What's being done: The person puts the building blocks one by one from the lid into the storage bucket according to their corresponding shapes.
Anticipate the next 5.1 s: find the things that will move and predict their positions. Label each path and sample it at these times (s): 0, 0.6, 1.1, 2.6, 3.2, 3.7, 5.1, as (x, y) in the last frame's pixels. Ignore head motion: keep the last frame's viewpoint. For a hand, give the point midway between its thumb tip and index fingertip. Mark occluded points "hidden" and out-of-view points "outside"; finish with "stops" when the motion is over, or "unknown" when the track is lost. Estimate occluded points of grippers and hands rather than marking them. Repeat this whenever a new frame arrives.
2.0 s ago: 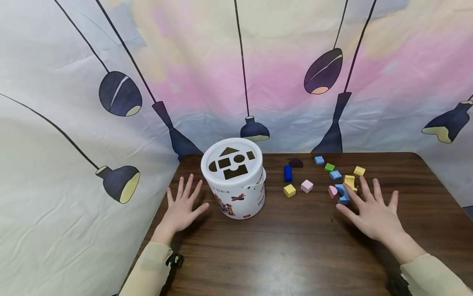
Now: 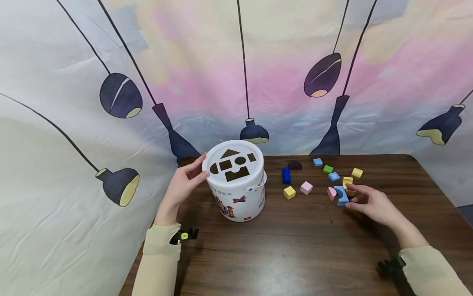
light blue arch block: (342, 195) (342, 195) (341, 195) (336, 187) (294, 170) (258, 166) (242, 168)
right hand: (341, 197) (337, 196) (335, 195) (328, 188) (285, 170) (249, 167) (241, 166)

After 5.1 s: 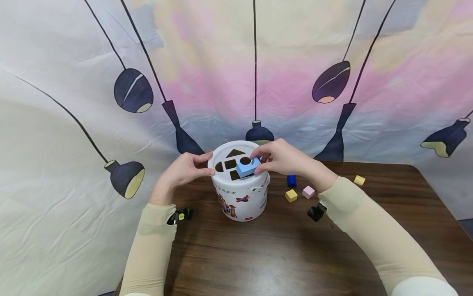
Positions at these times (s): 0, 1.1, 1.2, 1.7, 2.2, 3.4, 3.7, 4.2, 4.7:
right hand: (246, 166) (241, 170) (241, 170) (241, 171) (242, 170) (299, 184) (304, 187) stops

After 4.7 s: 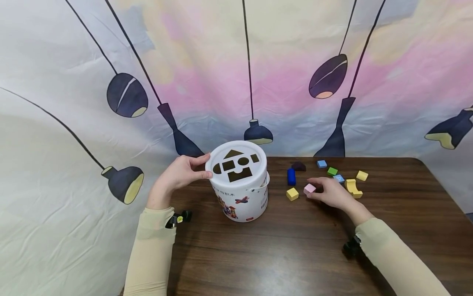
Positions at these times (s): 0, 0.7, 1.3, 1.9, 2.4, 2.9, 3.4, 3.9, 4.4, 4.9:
pink cube block: (310, 190) (309, 190) (309, 190) (308, 191) (308, 191) (307, 183) (305, 179) (301, 174) (291, 165) (278, 160)
right hand: (302, 187) (302, 188) (301, 190) (301, 192) (302, 191) (301, 184) (300, 178) (294, 174) (285, 163) (273, 160)

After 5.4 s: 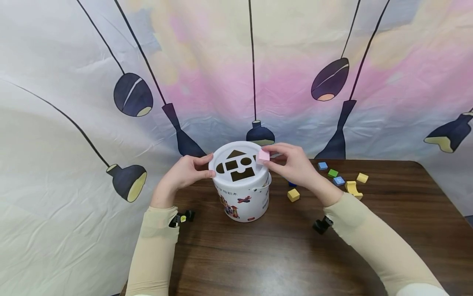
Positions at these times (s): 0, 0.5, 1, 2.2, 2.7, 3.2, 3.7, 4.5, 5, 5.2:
pink cube block: (263, 157) (237, 159) (231, 161) hidden hidden hidden hidden hidden hidden hidden
right hand: (257, 157) (230, 159) (224, 160) (226, 161) (226, 161) (243, 153) (289, 155) (328, 187) (331, 195) (330, 197)

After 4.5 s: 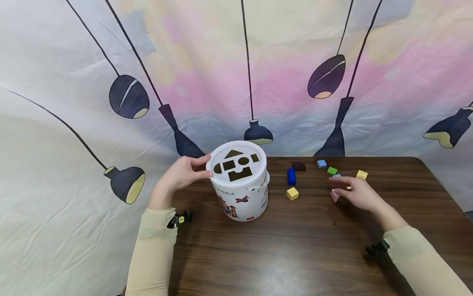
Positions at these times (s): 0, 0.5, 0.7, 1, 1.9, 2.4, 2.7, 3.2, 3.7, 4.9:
pink semicircle block: (335, 196) (336, 195) (334, 196) (335, 196) (329, 201) (328, 204) (328, 205) (322, 190) (305, 176) (249, 156)
right hand: (327, 185) (330, 193) (328, 195) (328, 195) (325, 203) (321, 205) (322, 206) (318, 192) (299, 180) (244, 157)

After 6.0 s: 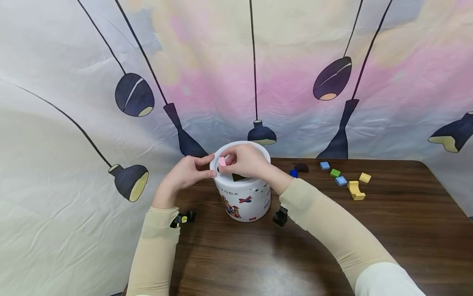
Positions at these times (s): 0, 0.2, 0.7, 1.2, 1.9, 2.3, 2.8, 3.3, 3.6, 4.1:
right hand: (214, 163) (213, 165) (214, 166) (214, 164) (241, 153) (269, 151) (284, 173) (292, 189) (292, 192) (289, 193)

